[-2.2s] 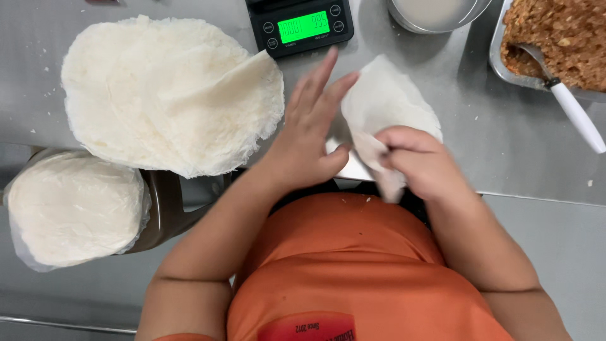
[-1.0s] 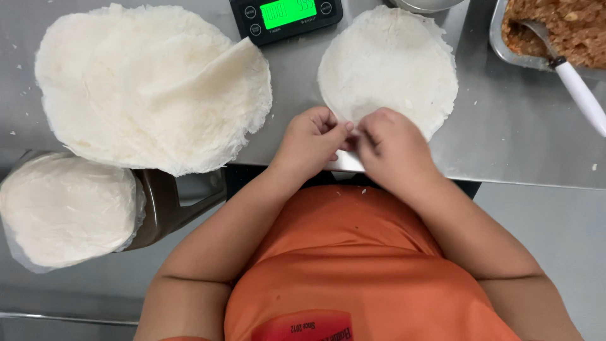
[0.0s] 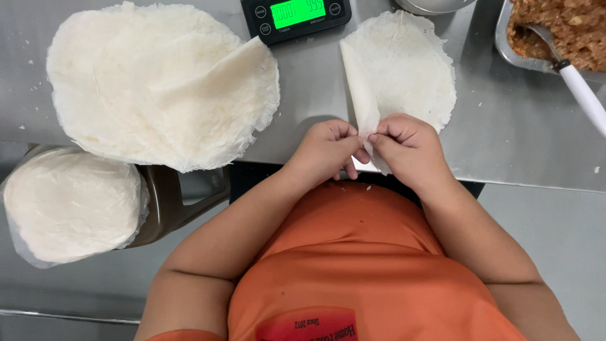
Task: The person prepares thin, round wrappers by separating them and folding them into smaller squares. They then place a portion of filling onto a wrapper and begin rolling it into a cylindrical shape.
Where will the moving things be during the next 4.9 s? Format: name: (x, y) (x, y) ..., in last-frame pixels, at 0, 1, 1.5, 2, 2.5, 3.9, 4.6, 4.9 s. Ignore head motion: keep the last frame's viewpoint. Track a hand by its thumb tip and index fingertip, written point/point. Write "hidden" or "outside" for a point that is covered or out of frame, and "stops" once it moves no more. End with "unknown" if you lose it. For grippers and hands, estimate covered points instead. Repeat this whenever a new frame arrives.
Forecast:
thin round white wrapper: (398, 81) (386, 88) (411, 72) (344, 96) (350, 89) (360, 99) (423, 93) (369, 108)
left hand: (364, 144)/(364, 151) (355, 143)/(345, 155) (433, 117)/(417, 117) (331, 163)/(337, 154) (320, 165)/(313, 181) (309, 164)/(312, 167) (386, 163)/(375, 158) (361, 151)/(336, 136)
right hand: (374, 143)/(373, 149) (370, 139)/(375, 137) (487, 124)/(503, 109) (358, 169)/(361, 139) (355, 129)/(347, 122) (349, 141)/(338, 132) (394, 134)/(470, 60) (374, 149)/(372, 111)

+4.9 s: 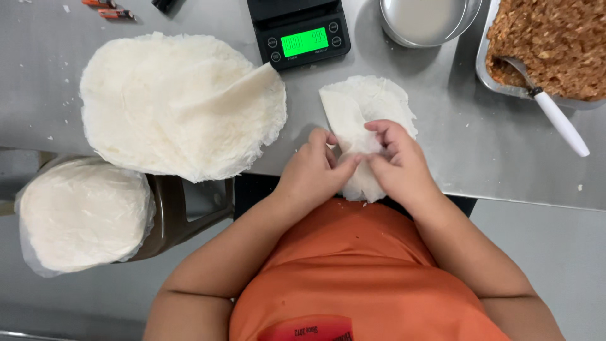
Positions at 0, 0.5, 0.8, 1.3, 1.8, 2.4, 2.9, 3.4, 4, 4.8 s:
left hand: (358, 165)/(335, 152) (351, 161)/(345, 141) (347, 159)/(343, 148) (352, 170)/(344, 153) (346, 163)/(338, 158) (341, 153)/(354, 130) (349, 115)/(353, 106) (357, 145)/(355, 146) (356, 149)/(345, 153) (365, 170)/(349, 150)
right hand: (370, 166)/(368, 130) (373, 166)/(374, 133) (367, 170)/(371, 151) (366, 165)/(364, 161) (360, 170)/(363, 173) (364, 168)/(352, 162) (368, 158)/(363, 147) (369, 160)/(362, 152) (371, 163)/(362, 149) (383, 147)/(378, 146)

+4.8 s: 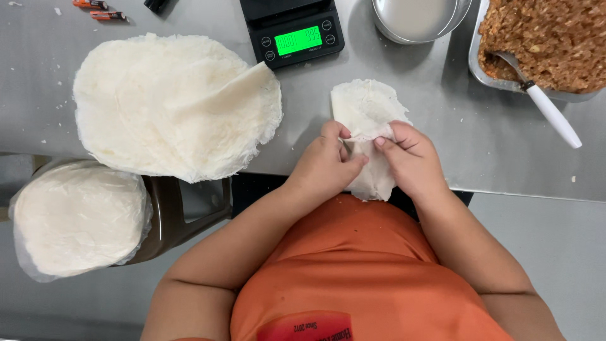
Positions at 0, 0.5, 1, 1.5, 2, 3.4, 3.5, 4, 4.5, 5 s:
thin round white wrapper: (367, 131) (371, 130) (374, 132) (393, 127) (371, 121) hidden hidden hidden hidden hidden
cream wrapper with folded edge: (223, 111) (223, 111) (223, 111) (223, 111) (223, 111) (229, 102) (230, 101) outside hidden hidden
loose stack of round wrappers: (185, 109) (185, 109) (185, 109) (185, 109) (185, 109) (185, 109) (185, 109) (185, 109) (203, 117) (197, 113)
left hand: (363, 167)/(347, 147) (360, 159)/(359, 152) (368, 150)/(369, 155) (367, 119)/(363, 121) (364, 174)/(363, 173) (253, 142)/(247, 144) (248, 141)/(246, 140) (0, 82)/outside (188, 114)/(143, 96) (151, 109)/(138, 128)
right hand: (380, 144)/(374, 143) (376, 156)/(375, 151) (369, 156)/(376, 141) (420, 112)/(432, 103) (364, 184)/(365, 152) (398, 157)/(392, 162) (393, 156)/(392, 164) (395, 149)/(398, 163) (370, 137)/(375, 146) (365, 139)/(375, 153)

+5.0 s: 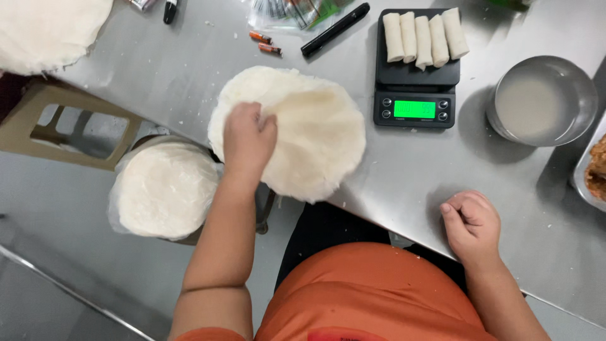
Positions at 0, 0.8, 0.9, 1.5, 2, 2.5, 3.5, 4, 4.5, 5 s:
loose stack of round wrappers: (303, 137) (285, 125) (285, 123) (268, 111) (261, 115) stops
plastic bag of wrappers: (163, 188) (163, 188) (163, 188) (163, 188) (166, 185) (173, 185) (187, 200) (301, 222) (422, 226) (438, 202)
left hand: (271, 123)/(257, 135) (254, 113)/(253, 105) (266, 114)/(267, 95) (233, 91)/(217, 66) (145, 212)/(132, 220) (155, 214)/(161, 214) (142, 207)/(161, 202) (223, 230)/(223, 204) (358, 285)/(344, 262) (443, 297)/(439, 260)
right hand: (446, 208)/(451, 224) (448, 206)/(453, 222) (448, 205)/(453, 222) (451, 206)/(452, 221) (451, 202)/(453, 217) (419, 193)/(418, 197) (197, 203)/(218, 176) (352, 231)/(361, 185) (451, 310)/(484, 288) (458, 275)/(447, 280)

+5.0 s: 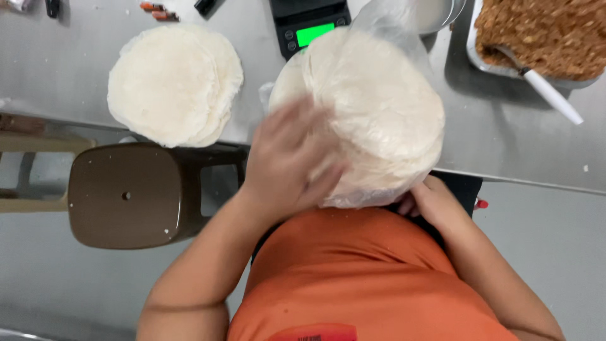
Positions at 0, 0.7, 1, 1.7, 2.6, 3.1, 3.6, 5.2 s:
plastic bag of wrappers: (358, 117) (319, 132) (322, 121) (300, 125) (343, 131) (354, 135) (355, 134) (126, 49)
left hand: (347, 171)/(340, 142) (305, 141)/(295, 145) (247, 166)/(249, 172) (295, 233)/(281, 213) (277, 191)/(282, 159) (280, 124)/(276, 123) (276, 97)/(297, 94) outside
right hand: (403, 184)/(397, 194) (339, 109)/(358, 119) (303, 204)/(282, 173) (381, 216)/(380, 210) (429, 159)/(432, 165) (416, 101)/(422, 102) (443, 134)/(417, 131) (340, 144)/(332, 136)

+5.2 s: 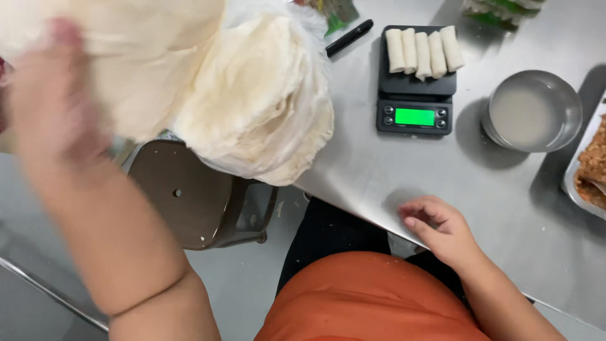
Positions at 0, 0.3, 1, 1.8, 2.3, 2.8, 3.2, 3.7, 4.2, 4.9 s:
thin bunch of cream wrappers: (142, 57) (451, 156) (520, 212) (504, 240) (475, 216) (504, 237) (466, 213) (453, 227) (469, 234) (455, 241)
left hand: (79, 53)/(92, 68) (366, 163)/(389, 147) (473, 254)/(481, 229) (453, 218)/(447, 219) (455, 241)/(456, 231) (442, 250)/(480, 225) (459, 228)/(469, 176) (457, 227)/(466, 196) (458, 221)/(458, 198) (435, 217)/(434, 208)
right hand: (409, 224)/(402, 212) (502, 240)/(476, 204) (542, 213)/(544, 205) (551, 286)/(541, 267) (506, 238)/(506, 218) (524, 262)/(513, 226) (479, 232)/(480, 206) (469, 235)/(467, 238) (468, 177)/(475, 192) (448, 204)/(445, 186)

